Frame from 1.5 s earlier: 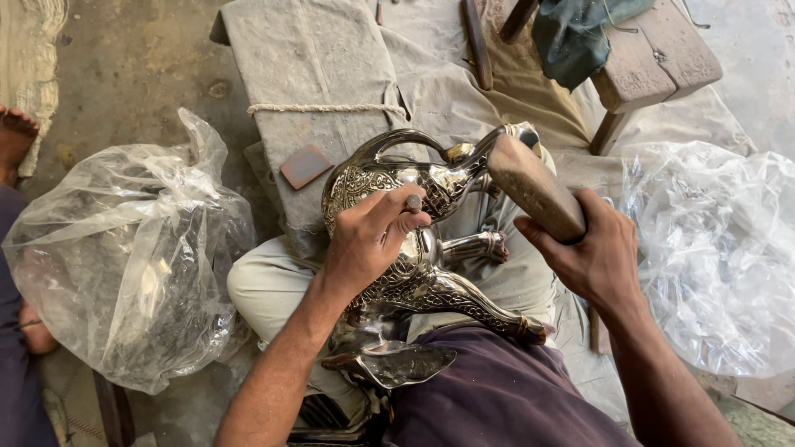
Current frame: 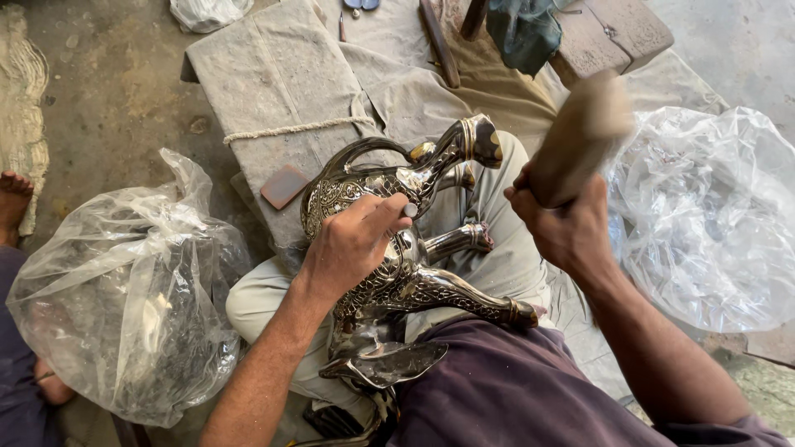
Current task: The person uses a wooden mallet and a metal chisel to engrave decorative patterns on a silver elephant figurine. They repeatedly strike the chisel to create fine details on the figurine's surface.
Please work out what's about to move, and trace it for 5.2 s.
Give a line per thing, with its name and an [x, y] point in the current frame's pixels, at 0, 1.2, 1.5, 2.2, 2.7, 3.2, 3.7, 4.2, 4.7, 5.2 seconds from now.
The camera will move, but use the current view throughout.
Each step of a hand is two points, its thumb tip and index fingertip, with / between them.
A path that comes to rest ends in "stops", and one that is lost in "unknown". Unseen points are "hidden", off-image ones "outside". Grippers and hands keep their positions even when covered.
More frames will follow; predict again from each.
wooden mallet stick: [574, 149] [548, 197] [518, 159] [561, 187] [525, 174] [535, 187] [562, 150] [531, 191] [526, 194] [518, 157]
small metal chisel: [407, 212] [370, 202] [386, 205] [395, 213] [396, 209] [404, 209] [412, 209] [415, 195] [421, 200] [362, 210]
left hand: [407, 224]/[405, 202] [393, 210]/[382, 193] [402, 218]/[390, 195] [405, 221]/[395, 198] [402, 220]/[395, 199] [404, 219]/[398, 197] [408, 223]/[409, 198] [407, 219]/[415, 194] [405, 212]/[419, 187] [384, 215]/[368, 208]
right hand: [519, 187]/[531, 171] [545, 190]/[544, 181] [518, 173]/[522, 155] [541, 175]/[541, 167] [516, 178]/[527, 156] [518, 177]/[531, 162] [520, 190]/[526, 166] [522, 200]/[536, 174] [536, 214]/[537, 185] [533, 228]/[528, 149]

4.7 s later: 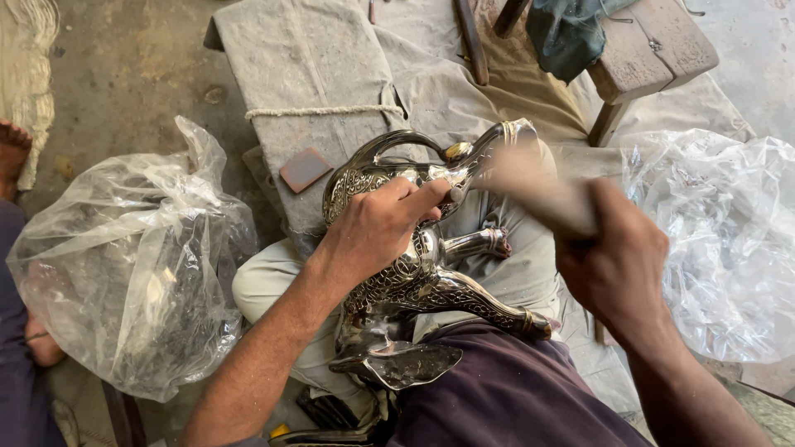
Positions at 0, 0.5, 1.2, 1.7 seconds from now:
wooden mallet stick: [559, 202] [561, 165] [557, 206] [598, 179]
small metal chisel: [451, 196] [390, 200] [368, 197] [449, 196]
left hand: [432, 206]/[451, 183] [413, 208]/[396, 198] [400, 206]/[389, 191] [436, 211]/[448, 186]
right hand: [567, 224]/[572, 194] [566, 239]/[573, 157] [562, 209]/[559, 150] [560, 233]/[595, 209]

